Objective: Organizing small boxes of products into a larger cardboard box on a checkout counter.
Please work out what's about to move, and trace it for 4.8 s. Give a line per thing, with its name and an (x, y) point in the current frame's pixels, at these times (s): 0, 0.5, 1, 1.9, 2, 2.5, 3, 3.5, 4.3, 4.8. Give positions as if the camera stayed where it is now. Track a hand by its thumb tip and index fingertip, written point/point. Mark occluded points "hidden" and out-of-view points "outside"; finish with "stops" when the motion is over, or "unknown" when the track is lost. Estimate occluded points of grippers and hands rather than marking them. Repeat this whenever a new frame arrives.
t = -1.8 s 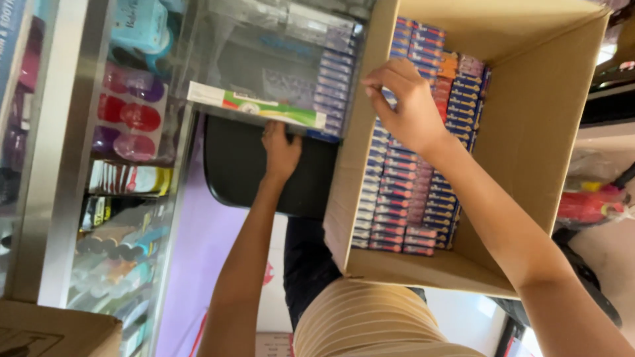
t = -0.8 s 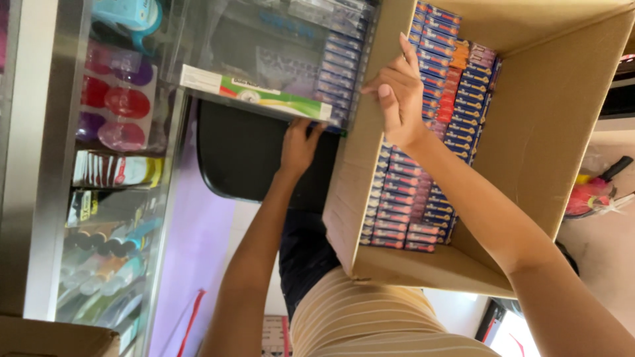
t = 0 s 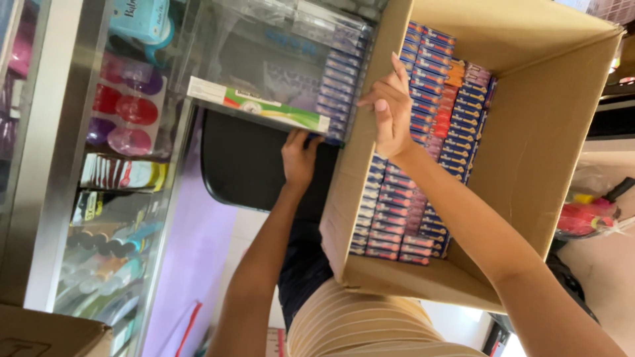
small blue Trust box with orange-brown graphic: (327, 141) (317, 141) (314, 146) (436, 144) (435, 139) (455, 168) (427, 177) stops
small blue Trust box with red graphic: hidden hidden hidden hidden hidden hidden hidden (399, 146) (415, 152) (455, 163)
left hand: (320, 137)/(314, 129) (325, 144)/(305, 128) (325, 150)/(309, 143) (462, 109)/(452, 104) (468, 95)/(451, 109) (438, 138)/(441, 132) (414, 207)/(416, 165) (409, 202)/(415, 166) (411, 197)/(415, 167) (412, 181)/(414, 159)
right hand: (382, 100)/(362, 106) (385, 100)/(364, 106) (383, 101)/(365, 108) (459, 187)/(450, 168) (461, 178)/(452, 168) (466, 171)/(471, 155) (431, 167)/(435, 157) (423, 153)/(434, 148) (441, 167)/(440, 155) (484, 159)/(476, 151)

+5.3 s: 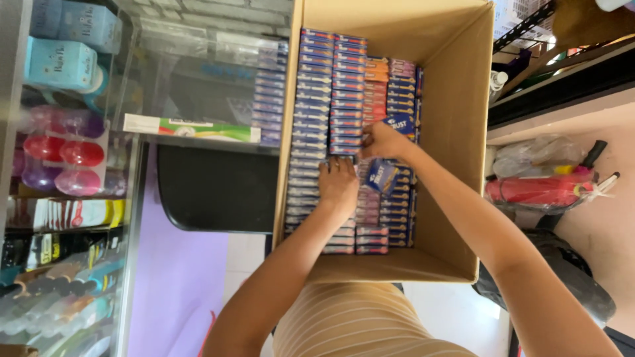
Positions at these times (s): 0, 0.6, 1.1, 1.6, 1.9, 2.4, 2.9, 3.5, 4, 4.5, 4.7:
right hand: (360, 158)/(355, 144) (340, 73)/(338, 71) (331, 76)/(329, 72) (336, 58)/(328, 53) (330, 48)/(325, 42) (333, 52)/(330, 47) (330, 47)/(330, 48) (323, 60)/(323, 48) (311, 38)/(293, 47) (309, 40)/(298, 48) (310, 40)/(299, 46)

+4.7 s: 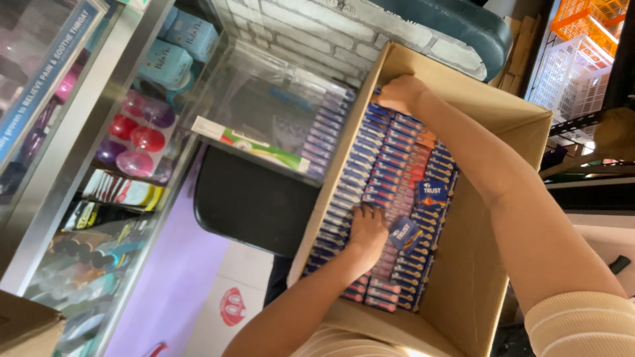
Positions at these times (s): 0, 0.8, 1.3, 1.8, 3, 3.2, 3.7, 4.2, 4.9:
small blue Trust box with orange-brown graphic: (382, 101) (387, 102) (417, 94) (425, 194) (415, 173) stops
left hand: (379, 228)/(377, 211) (381, 227)/(379, 210) (383, 227)/(382, 212) (381, 232)/(382, 211) (378, 230)/(379, 214) (377, 230)/(378, 212) (378, 225)/(377, 210) (385, 216)/(385, 211) (395, 133)/(391, 106)
right hand: (385, 100)/(372, 101) (402, 102)/(376, 94) (444, 108)/(417, 74) (446, 201)/(420, 176) (403, 122)/(399, 111) (387, 118)/(386, 109) (371, 110)/(377, 96) (389, 117)/(378, 106) (419, 117)/(417, 108)

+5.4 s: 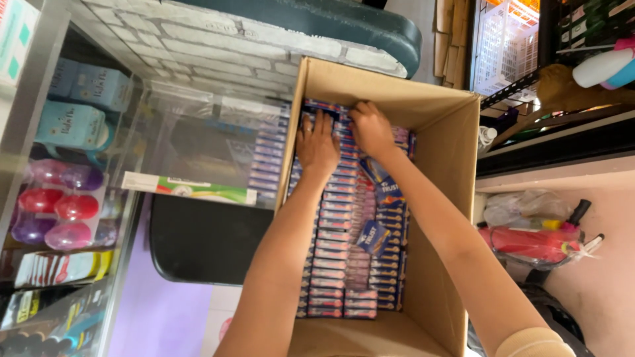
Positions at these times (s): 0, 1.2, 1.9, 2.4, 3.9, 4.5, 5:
small blue Trust box: (348, 112) (343, 111) (343, 110) (322, 104) (313, 109) (307, 109) (305, 111)
right hand: (353, 125)/(350, 117) (351, 124)/(347, 117) (353, 113)/(349, 103) (332, 107)/(327, 95) (326, 110)/(318, 100) (321, 115)/(313, 102) (316, 113)/(303, 101)

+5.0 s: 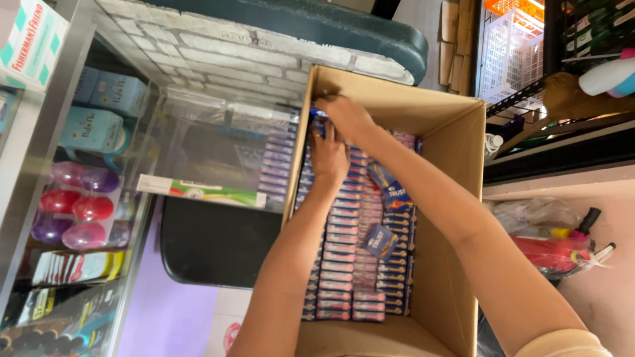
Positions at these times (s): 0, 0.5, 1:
right hand: (331, 118)/(318, 106) (353, 131)/(340, 119) (373, 141)/(370, 123)

